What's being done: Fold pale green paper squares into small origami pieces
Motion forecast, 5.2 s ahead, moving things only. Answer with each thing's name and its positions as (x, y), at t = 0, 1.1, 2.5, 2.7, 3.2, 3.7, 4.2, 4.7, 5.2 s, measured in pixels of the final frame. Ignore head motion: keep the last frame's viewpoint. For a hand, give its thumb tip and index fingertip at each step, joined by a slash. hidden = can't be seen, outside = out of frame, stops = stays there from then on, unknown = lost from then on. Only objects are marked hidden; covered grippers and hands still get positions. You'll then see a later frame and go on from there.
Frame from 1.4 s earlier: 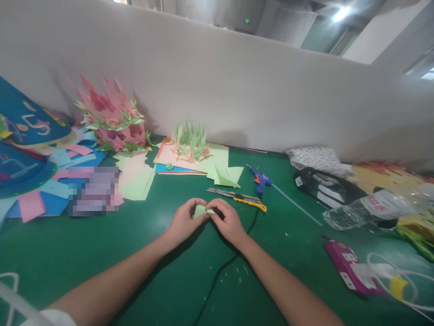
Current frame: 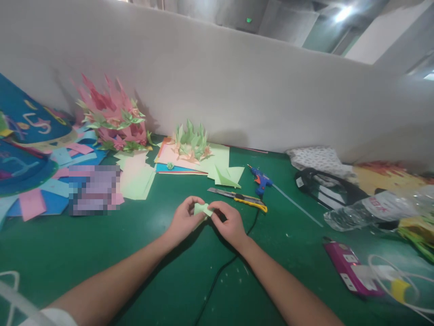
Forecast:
pale green folded paper: (203, 209) (202, 209) (205, 217) (204, 221) (204, 217) (206, 218) (208, 220) (204, 217) (202, 207)
left hand: (206, 213)/(204, 204) (207, 212)/(201, 202) (211, 216)/(206, 206) (211, 212)/(206, 206) (207, 208)/(201, 204) (208, 211)/(209, 210) (207, 211)/(209, 211) (205, 204)/(203, 208) (200, 197)/(198, 197)
right hand: (214, 214)/(208, 210) (210, 212)/(209, 213) (211, 210)/(214, 214) (211, 210)/(214, 214) (212, 209)/(214, 211) (214, 211)/(214, 213) (213, 211)/(213, 212) (207, 207)/(210, 210) (203, 191)/(203, 199)

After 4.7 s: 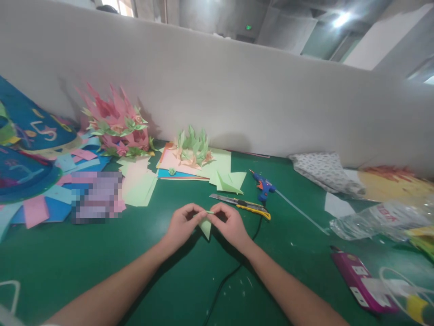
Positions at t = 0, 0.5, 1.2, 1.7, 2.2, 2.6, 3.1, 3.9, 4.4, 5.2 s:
pale green folded paper: (205, 225) (203, 214) (199, 212) (196, 204) (192, 199) (193, 201) (193, 202) (192, 200) (193, 201) (194, 204)
left hand: (207, 212)/(205, 216) (202, 204)/(200, 204) (198, 202)/(193, 205) (192, 199)/(193, 201) (191, 200)/(192, 194) (192, 202)/(193, 196) (195, 203)/(196, 198) (195, 203)/(194, 195) (196, 205)/(197, 198) (198, 206)/(199, 199)
right hand: (209, 215)/(212, 218) (205, 198)/(205, 206) (201, 205)/(201, 203) (199, 210)/(203, 205) (201, 209)/(203, 207) (200, 209)/(204, 210) (200, 210)/(199, 211) (200, 209)/(198, 209) stops

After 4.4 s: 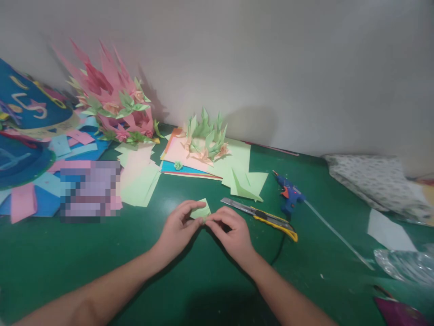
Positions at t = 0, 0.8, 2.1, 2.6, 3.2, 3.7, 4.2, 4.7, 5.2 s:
pale green folded paper: (201, 210) (202, 213) (202, 212) (203, 214) (204, 215) (203, 216) (205, 220) (204, 216) (202, 216)
left hand: (204, 217)/(206, 206) (206, 218)/(208, 207) (204, 218)/(208, 206) (205, 220)/(210, 209) (205, 220)/(210, 210) (205, 221)/(210, 213) (206, 223)/(210, 214) (205, 223)/(211, 210) (203, 225)/(210, 211)
right hand: (210, 221)/(206, 223) (210, 217)/(207, 223) (209, 220)/(209, 225) (209, 220)/(209, 225) (212, 217)/(214, 222) (211, 220)/(212, 222) (212, 219)/(218, 228) (210, 218)/(214, 226) (206, 223)/(215, 234)

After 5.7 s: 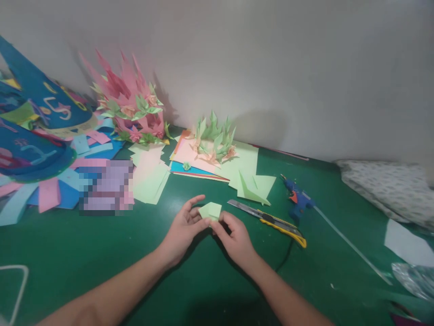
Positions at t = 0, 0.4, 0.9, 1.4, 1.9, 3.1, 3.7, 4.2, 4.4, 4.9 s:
pale green folded paper: (210, 212) (205, 215) (203, 215) (204, 217) (203, 219) (207, 223) stops
left hand: (210, 217)/(205, 196) (208, 218)/(205, 202) (206, 212)/(206, 207) (208, 214)/(206, 210) (209, 214)/(203, 211) (211, 220)/(207, 215) (208, 215)/(204, 212) (207, 219)/(205, 215) stops
right hand: (213, 221)/(217, 231) (213, 224)/(216, 209) (211, 225)/(211, 220) (211, 225)/(208, 219) (214, 223)/(209, 219) (218, 220)/(217, 222) stops

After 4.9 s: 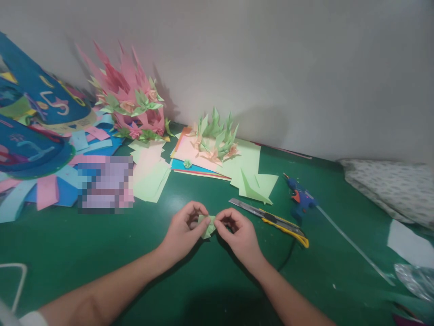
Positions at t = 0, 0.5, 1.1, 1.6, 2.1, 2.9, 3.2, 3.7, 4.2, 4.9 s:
pale green folded paper: (208, 225) (208, 226) (206, 223) (206, 224) (213, 217) (210, 216) (211, 212) (205, 214) stops
left hand: (211, 218)/(206, 216) (214, 222)/(207, 214) (211, 217)/(201, 210) (212, 221)/(210, 211) (212, 218)/(206, 206) (208, 215)/(212, 210) (207, 216)/(211, 211) (202, 215)/(205, 206) (205, 225)/(209, 211) (208, 222)/(210, 215)
right hand: (216, 221)/(217, 222) (216, 220)/(220, 218) (219, 220)/(219, 219) (214, 224)/(213, 220) (221, 217)/(223, 215) (219, 219)/(212, 217) (211, 228)/(200, 230) (216, 217)/(207, 220) (210, 222)/(203, 220) (209, 220)/(205, 222)

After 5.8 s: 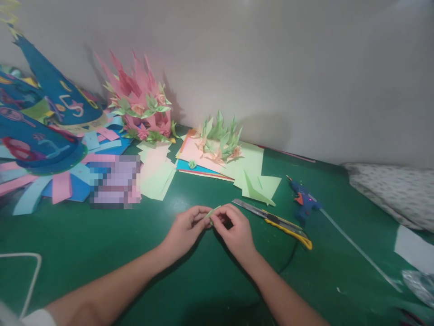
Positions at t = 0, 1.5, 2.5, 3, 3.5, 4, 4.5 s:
left hand: (212, 218)/(215, 213) (211, 215)/(214, 216) (216, 221)/(216, 214) (211, 211)/(207, 210) (214, 215)/(210, 216) (215, 219)/(213, 218) (211, 210)/(206, 215)
right hand: (215, 216)/(213, 220) (216, 214)/(218, 211) (215, 214)/(218, 219) (217, 214)/(221, 204) (218, 216)/(218, 205) (219, 218)/(218, 207) (220, 218)/(218, 216)

